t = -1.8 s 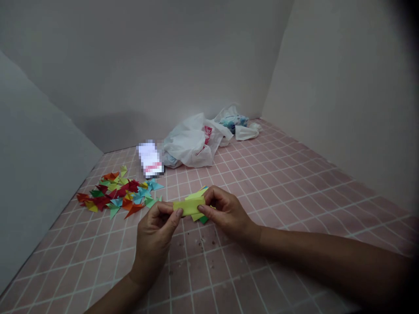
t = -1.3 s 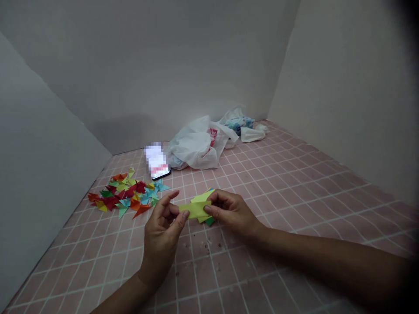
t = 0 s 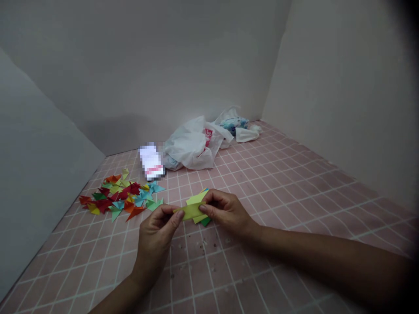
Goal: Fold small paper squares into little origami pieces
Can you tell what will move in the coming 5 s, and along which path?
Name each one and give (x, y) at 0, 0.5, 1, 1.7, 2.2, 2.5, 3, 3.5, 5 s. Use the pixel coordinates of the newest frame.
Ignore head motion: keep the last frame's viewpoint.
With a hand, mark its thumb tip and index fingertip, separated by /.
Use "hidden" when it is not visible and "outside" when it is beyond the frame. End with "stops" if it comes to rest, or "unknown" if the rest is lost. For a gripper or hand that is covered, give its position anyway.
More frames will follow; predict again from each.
yellow origami paper: (190, 211) (189, 212) (188, 219) (191, 224) (192, 218) (187, 223) (194, 210) (190, 217) (189, 214)
left hand: (184, 212)/(180, 213) (184, 211)/(181, 213) (189, 214)/(190, 222) (192, 218)/(192, 226) (187, 211)/(187, 211) (202, 222)/(192, 238) (189, 209)/(183, 225) (190, 217)/(186, 231) (185, 210)/(187, 221)
right hand: (199, 208)/(204, 211) (198, 208)/(205, 212) (197, 214)/(205, 217) (196, 219)/(199, 220) (199, 210)/(205, 216) (198, 216)/(202, 223) (201, 204)/(206, 210) (188, 222)/(198, 227) (193, 221)/(195, 214)

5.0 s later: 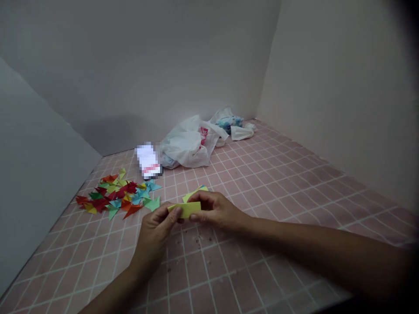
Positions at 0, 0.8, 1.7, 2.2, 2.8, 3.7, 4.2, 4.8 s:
yellow origami paper: (185, 210) (192, 220) (190, 218) (188, 218) (187, 223) stops
left hand: (181, 207)/(184, 218) (189, 211)/(185, 226) (185, 207)/(184, 220) (189, 211)/(187, 217) (190, 212)/(189, 220) (186, 208)/(183, 221) stops
right hand: (189, 217)/(191, 211) (190, 211)/(198, 218) (194, 202)/(198, 208) (192, 209)/(194, 210) (198, 211)/(194, 211) (197, 210)/(199, 206) stops

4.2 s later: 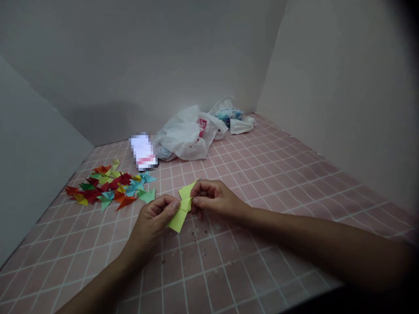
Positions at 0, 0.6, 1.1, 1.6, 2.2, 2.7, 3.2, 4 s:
left hand: (182, 201)/(179, 212) (182, 204)/(179, 214) (183, 205)/(178, 212) (187, 209)/(183, 215) (184, 202)/(181, 215) stops
right hand: (192, 204)/(193, 201) (192, 203)/(194, 202) (193, 201)/(194, 200) (188, 205)/(194, 210) stops

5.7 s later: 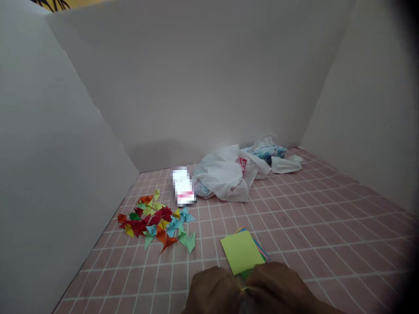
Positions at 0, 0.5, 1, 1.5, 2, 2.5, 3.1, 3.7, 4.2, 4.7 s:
yellow origami paper: (244, 289) (244, 287) (242, 281) (239, 290) (242, 291) (245, 291) (243, 284) (252, 305) (254, 309) (257, 312)
left hand: (240, 289)/(239, 304) (239, 288)/(236, 296) (240, 285)/(237, 292) (224, 274)/(234, 268) (254, 300)/outside (252, 299)/(238, 307) (245, 280)/(233, 281) (254, 295)/(239, 290) (251, 292)/(243, 295) (253, 298)/(246, 301)
right hand: (255, 288)/(251, 297) (235, 294)/(245, 303) (259, 287)/(252, 294) (250, 274)/(256, 284) unknown

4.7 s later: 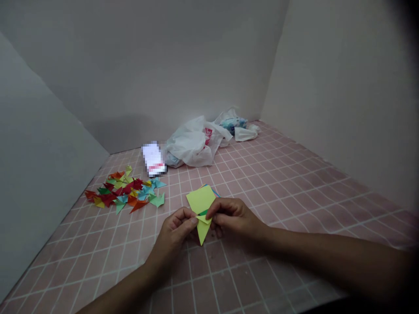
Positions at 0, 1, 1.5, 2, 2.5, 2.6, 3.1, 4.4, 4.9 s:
yellow origami paper: (203, 228) (204, 228) (205, 231) (206, 230) (204, 227) (204, 225) (205, 223) (205, 226) (207, 235)
left hand: (200, 219)/(197, 225) (202, 217)/(198, 229) (205, 218)/(201, 227) (202, 216)/(199, 226) (202, 217)/(198, 228) (200, 216)/(200, 227) (200, 216)/(200, 224) (201, 218)/(197, 227) (205, 224)/(202, 236)
right hand: (212, 222)/(208, 221) (212, 219)/(213, 214) (208, 225)/(208, 225) (208, 218)/(211, 225) (205, 214)/(210, 220) (205, 212)/(211, 219) (205, 211)/(212, 217) (206, 212)/(213, 222) (201, 227)/(206, 232)

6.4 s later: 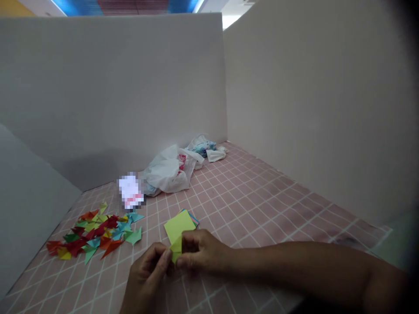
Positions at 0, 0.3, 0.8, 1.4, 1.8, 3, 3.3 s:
left hand: (171, 251)/(171, 265) (176, 255)/(176, 268) (174, 252)/(172, 269) (173, 246)/(174, 257) (173, 246)/(174, 260) (182, 258)/(176, 238) (177, 257)/(179, 249)
right hand: (174, 260)/(181, 256) (177, 260)/(185, 264) (178, 255)/(186, 260) (179, 247)/(181, 251) (179, 250)/(180, 257) (186, 255)/(179, 259) (189, 253)/(184, 258)

